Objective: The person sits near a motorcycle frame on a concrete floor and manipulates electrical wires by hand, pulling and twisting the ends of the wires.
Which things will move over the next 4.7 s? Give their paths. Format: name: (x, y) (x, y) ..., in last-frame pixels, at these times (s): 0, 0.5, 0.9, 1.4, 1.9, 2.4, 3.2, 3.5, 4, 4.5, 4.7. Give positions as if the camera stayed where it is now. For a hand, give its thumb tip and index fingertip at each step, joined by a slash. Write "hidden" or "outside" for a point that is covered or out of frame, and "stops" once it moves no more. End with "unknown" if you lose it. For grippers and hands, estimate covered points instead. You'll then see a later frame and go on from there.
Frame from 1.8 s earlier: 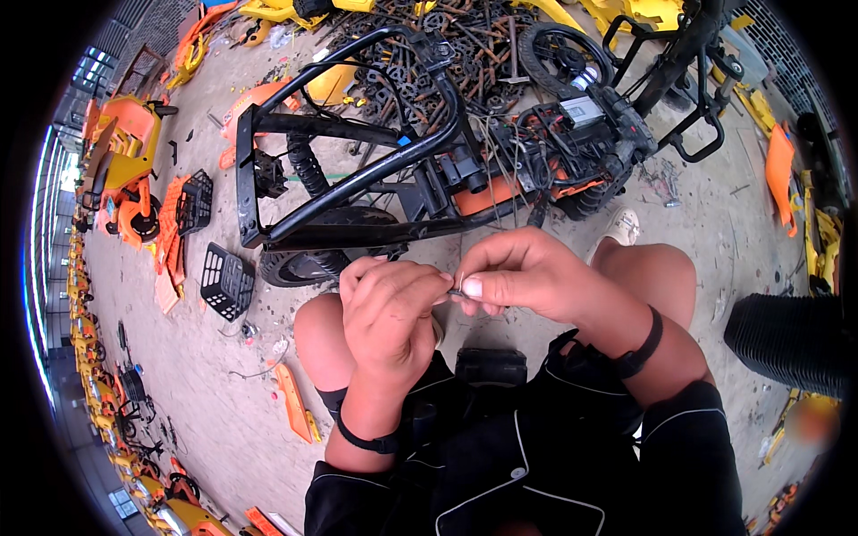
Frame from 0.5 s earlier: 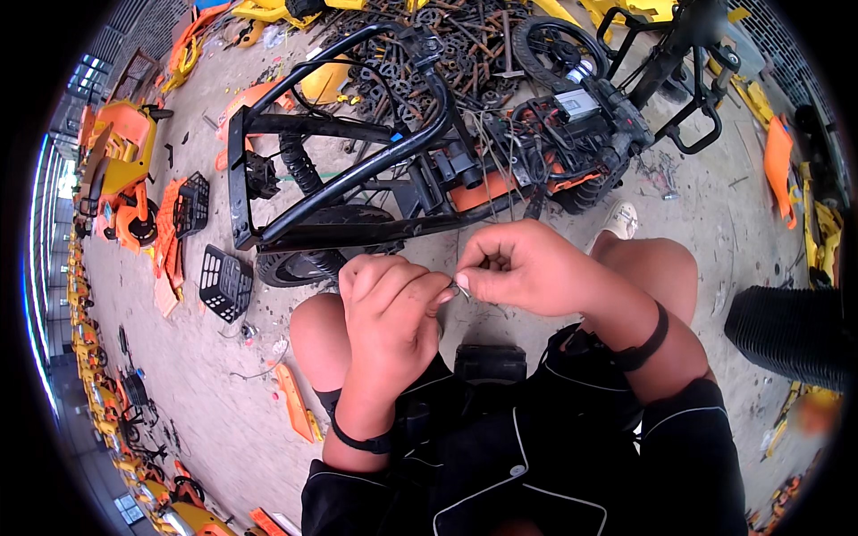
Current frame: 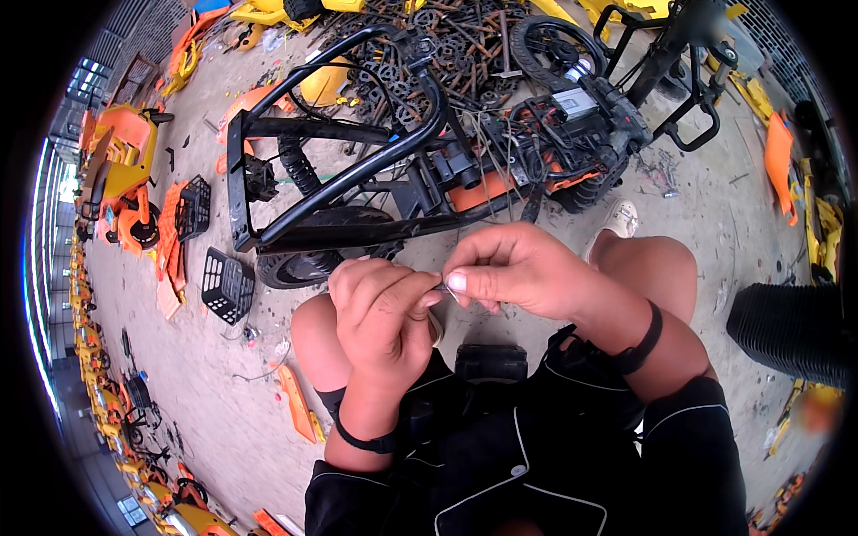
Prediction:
short black electrical wire: (446, 285) (446, 278) (440, 267) (442, 268) (447, 269) (445, 265) (439, 269) (442, 272) (446, 273) stops
left hand: (438, 287)/(432, 278) (441, 279)/(421, 268) (438, 276)/(428, 255) (450, 287)/(434, 255) (450, 284)/(441, 249) (446, 277)/(439, 242) (444, 277)/(432, 248) (448, 279)/(437, 249) (446, 282)/(443, 251) stops
right hand: (453, 279)/(445, 288) (461, 274)/(445, 275) (458, 271)/(443, 268) (457, 274)/(444, 266) (460, 275)/(450, 269) (455, 275)/(449, 264) (451, 281)/(449, 262) (455, 281)/(454, 263) (456, 286)/(453, 271) stops

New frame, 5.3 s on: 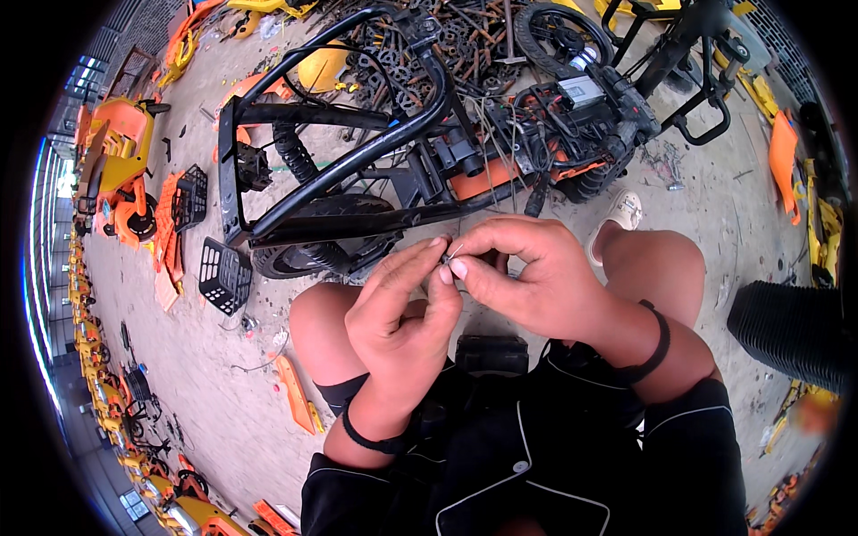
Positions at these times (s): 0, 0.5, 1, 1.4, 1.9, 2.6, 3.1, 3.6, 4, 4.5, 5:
short black electrical wire: (448, 261) (455, 265) (457, 257) (456, 254) (455, 262) (449, 254) (451, 269) (460, 276) (464, 276) (466, 278) (468, 292)
left hand: (447, 270)/(440, 243) (453, 272)/(450, 243) (453, 272)/(441, 238) (455, 274)/(448, 246) (454, 284)/(447, 260) (451, 283)/(436, 242) (463, 294)/(449, 247) (463, 285)/(455, 253) (460, 283)/(462, 248) (458, 281)/(461, 256) (451, 287)/(460, 272)
right hand: (461, 276)/(453, 258) (463, 274)/(459, 270) (466, 270)/(469, 258) (469, 274)/(475, 266) (468, 280)/(468, 271) (463, 281)/(461, 268) (469, 281)/(461, 270) (478, 278)/(467, 277) (481, 279)/(469, 273) (483, 280)/(480, 278) (485, 296)/(483, 294)

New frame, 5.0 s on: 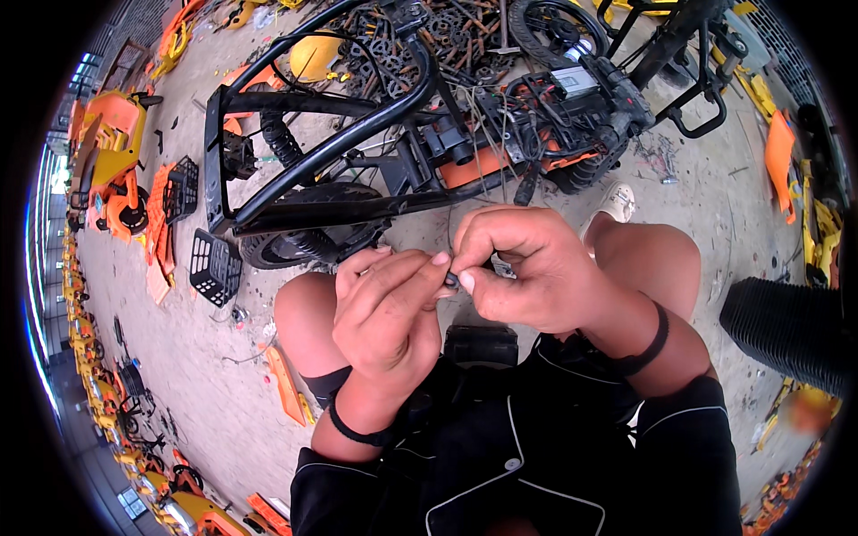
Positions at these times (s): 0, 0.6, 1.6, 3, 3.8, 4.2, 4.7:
short black electrical wire: (452, 279) (437, 264) (437, 252) (430, 239) (425, 243) (434, 256) (420, 248)
left hand: (435, 275)/(443, 259) (436, 265)/(424, 249) (441, 268)/(425, 252) (429, 252)/(426, 233) (421, 250)/(424, 233) (407, 243)/(419, 237) (411, 247)/(415, 244)
right hand: (470, 283)/(468, 281) (454, 260)/(445, 266) (452, 257)/(438, 243) (446, 255)/(450, 237) (444, 257)/(443, 239) (432, 265)/(441, 251) (441, 265)/(442, 253)

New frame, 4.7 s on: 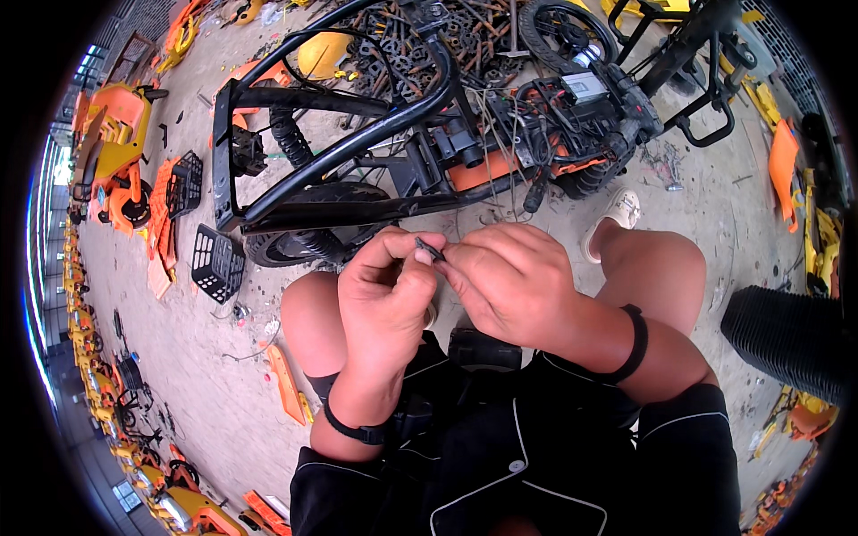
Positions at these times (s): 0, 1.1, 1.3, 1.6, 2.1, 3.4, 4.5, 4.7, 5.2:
short black electrical wire: (434, 252) (445, 258) (446, 261) (451, 270) (465, 309) (513, 180) (494, 220) (489, 231) (473, 260)
left hand: (424, 251)/(429, 248) (435, 255)/(445, 247) (434, 259)/(445, 250) (433, 263)/(449, 258) (451, 295)/(468, 294) (509, 186)/(504, 169) (480, 226)/(483, 215) (474, 230)/(478, 227) (463, 259)/(465, 255)
right hand: (455, 269)/(457, 257) (456, 264)/(451, 278) (459, 262)/(456, 284) (469, 261)/(459, 293) (486, 299)/(476, 336) (516, 198)/(520, 183) (518, 212)/(499, 242) (510, 221)/(495, 256) (497, 246)/(488, 290)

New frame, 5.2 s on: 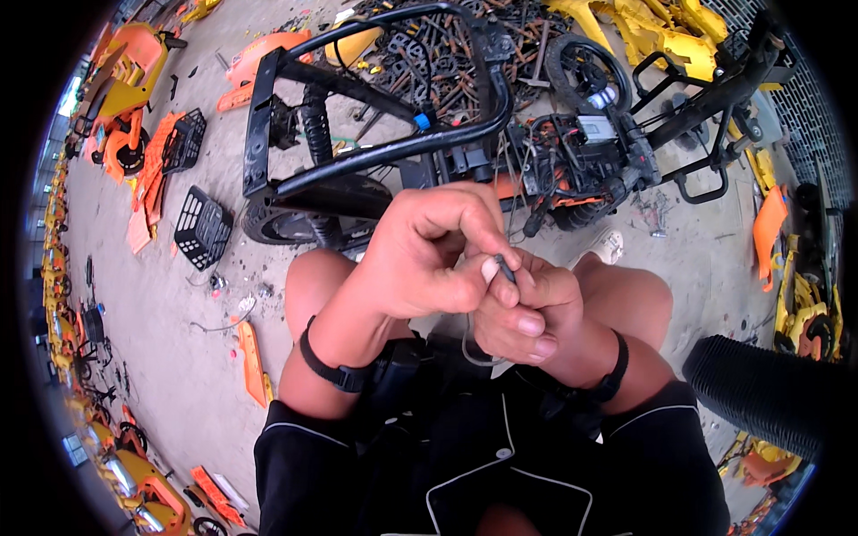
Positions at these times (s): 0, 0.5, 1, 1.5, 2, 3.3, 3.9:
short black electrical wire: (507, 272) (484, 234) (486, 212) (484, 207) (492, 211) (500, 238) (491, 201)
left hand: (500, 270)/(500, 267) (474, 236)/(470, 223) (478, 217)/(480, 208) (476, 213)/(481, 201) (479, 209)/(473, 199) (482, 202)/(491, 205) (474, 188)/(491, 189)
right hand: (528, 264)/(516, 300) (505, 231)/(484, 252) (499, 225)/(483, 228) (484, 227)/(491, 208) (491, 228)/(500, 183) (504, 219)/(509, 213) (492, 226)/(489, 191)

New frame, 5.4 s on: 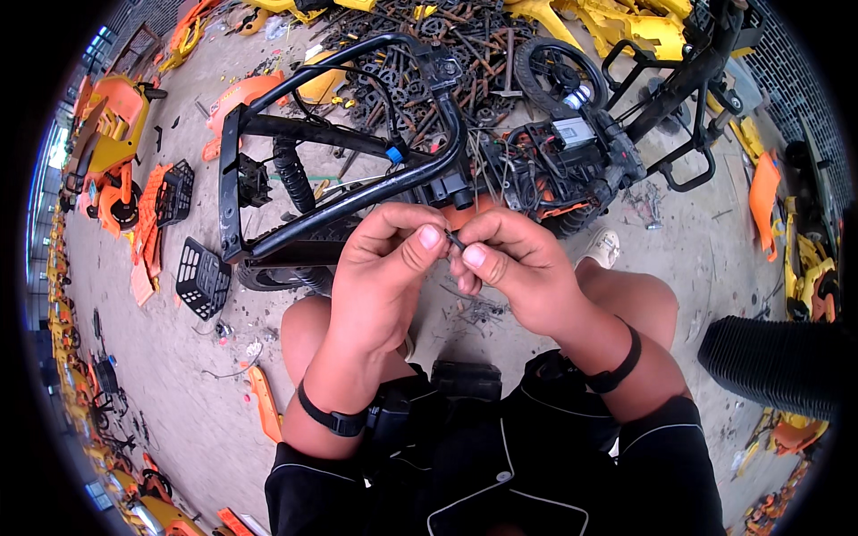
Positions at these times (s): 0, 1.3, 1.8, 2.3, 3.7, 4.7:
short black electrical wire: (459, 244) (455, 233) (456, 242) (455, 237) (476, 223) (459, 233)
left hand: (430, 236)/(434, 226) (445, 233)/(447, 220) (444, 237)/(447, 227) (435, 234)/(433, 213) (417, 226)/(419, 211) (448, 235)/(441, 218)
right hand: (469, 251)/(457, 249) (468, 240)/(455, 239) (467, 242)/(455, 252) (465, 245)/(456, 241) (482, 226)/(469, 223) (466, 247)/(462, 236)

